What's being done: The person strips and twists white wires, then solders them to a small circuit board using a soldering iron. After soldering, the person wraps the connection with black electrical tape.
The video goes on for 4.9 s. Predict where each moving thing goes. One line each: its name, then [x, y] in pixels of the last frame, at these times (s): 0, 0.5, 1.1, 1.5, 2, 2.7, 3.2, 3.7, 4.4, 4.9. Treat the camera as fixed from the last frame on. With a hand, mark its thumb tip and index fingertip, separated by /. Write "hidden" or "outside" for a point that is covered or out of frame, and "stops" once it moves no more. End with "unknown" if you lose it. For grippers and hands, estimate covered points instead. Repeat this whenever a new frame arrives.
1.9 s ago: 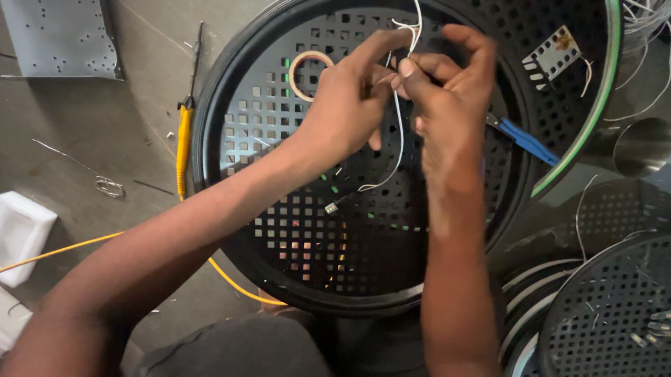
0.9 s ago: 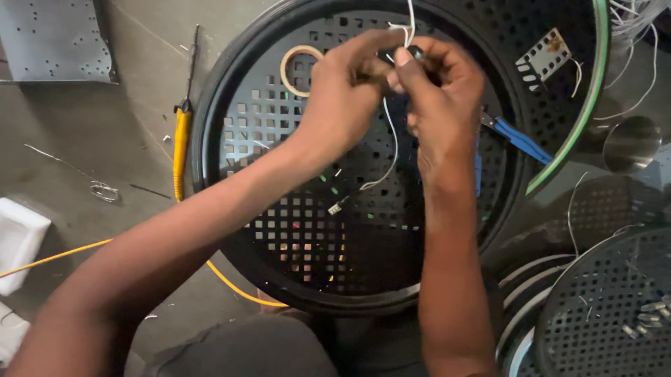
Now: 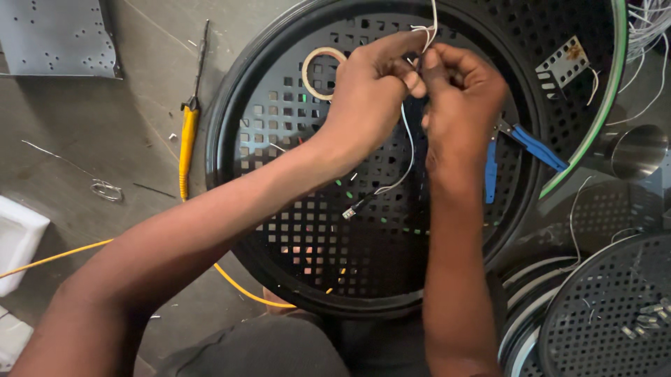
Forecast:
white wire with small connector: [405, 115] [408, 129] [406, 133] [407, 136] [405, 136] [393, 120] [390, 140] stops
left hand: [407, 79]/[429, 29] [409, 77]/[425, 28] [399, 92]/[419, 39] [398, 95]/[425, 47] [411, 87]/[420, 46] [395, 82]/[421, 41] [394, 75]/[408, 31] [398, 79]/[407, 36] [383, 91]/[411, 46] [390, 88]/[411, 35]
right hand: [430, 53]/[429, 52] [427, 63]/[475, 45] [417, 77]/[459, 38] [405, 74]/[449, 39] [430, 62]/[464, 52] [428, 52]/[473, 43] [416, 59]/[479, 34] [418, 55]/[498, 21] [394, 75]/[439, 20] [414, 59]/[466, 37]

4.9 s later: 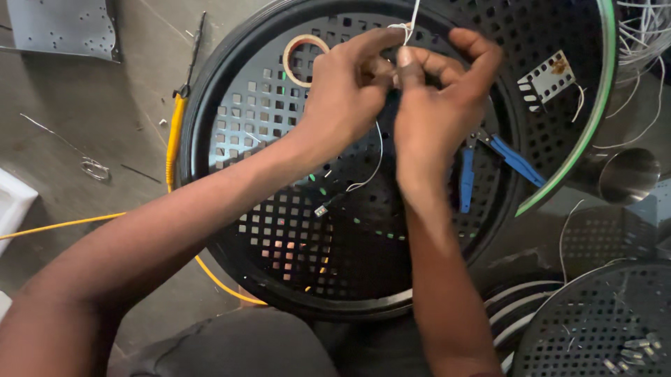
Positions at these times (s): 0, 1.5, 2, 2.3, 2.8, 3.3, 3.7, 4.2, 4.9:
strip of black electrical tape: hidden [404, 58] [406, 60] [405, 65] [404, 65] [406, 64] [403, 63] [415, 38] hidden
left hand: [380, 79]/[402, 28] [387, 85]/[403, 28] [399, 86]/[406, 35] [401, 85]/[405, 36] [402, 87]/[404, 36] [394, 86]/[404, 36] [396, 85]/[401, 33] [379, 90]/[401, 31] [376, 93]/[398, 30]
right hand: [404, 52]/[455, 33] [403, 72]/[446, 39] [409, 70]/[442, 42] [414, 74]/[442, 38] [413, 72]/[441, 37] [413, 73]/[442, 39] [408, 53]/[438, 34] [412, 43]/[436, 38] [393, 60]/[395, 65]

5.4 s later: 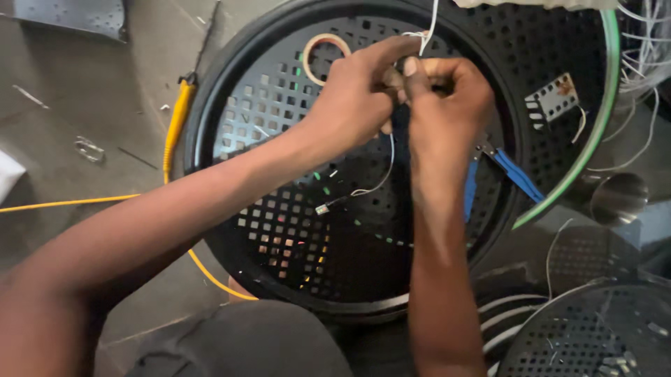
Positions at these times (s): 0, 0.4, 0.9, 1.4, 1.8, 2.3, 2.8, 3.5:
white wire with small connector: [392, 138] [387, 140] [392, 120] [407, 105] [409, 97] [432, 91] [433, 106] [427, 151]
roll of black electrical tape: [326, 60] [326, 60] [326, 60] [326, 60] [326, 60] [326, 60] [354, 74] [347, 76]
strip of black electrical tape: hidden hidden [412, 64] [424, 59] [427, 59] hidden hidden hidden
left hand: [389, 96]/[417, 36] [384, 103]/[412, 39] [385, 101]/[414, 28] [410, 120]/[416, 66] [378, 116]/[382, 68] [341, 125]/[358, 76] [345, 105]/[352, 79] [350, 111]/[311, 58]
right hand: [409, 61]/[413, 71] [411, 61]/[412, 68] [416, 69]/[414, 64] [419, 66]/[413, 60] [421, 68]/[421, 60] [432, 64]/[437, 62] [441, 68]/[455, 61] [387, 72]/[385, 76]

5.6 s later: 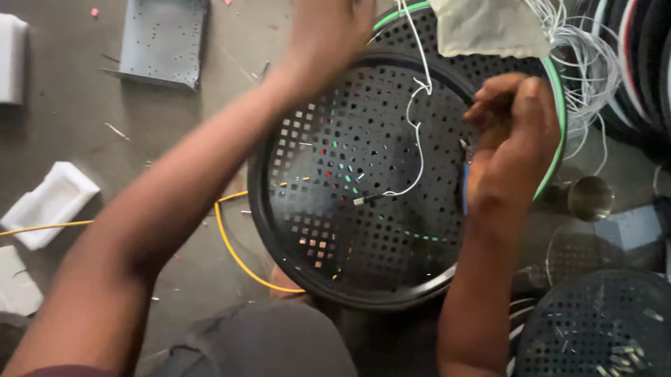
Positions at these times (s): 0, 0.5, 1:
white wire with small connector: [417, 131] [417, 131] [437, 121]
left hand: [383, 28]/[370, 19] [410, 85]/[400, 75] [422, 83]/[436, 82]
right hand: [534, 91]/[494, 100] [475, 96]/[484, 62] [466, 93]/[487, 77]

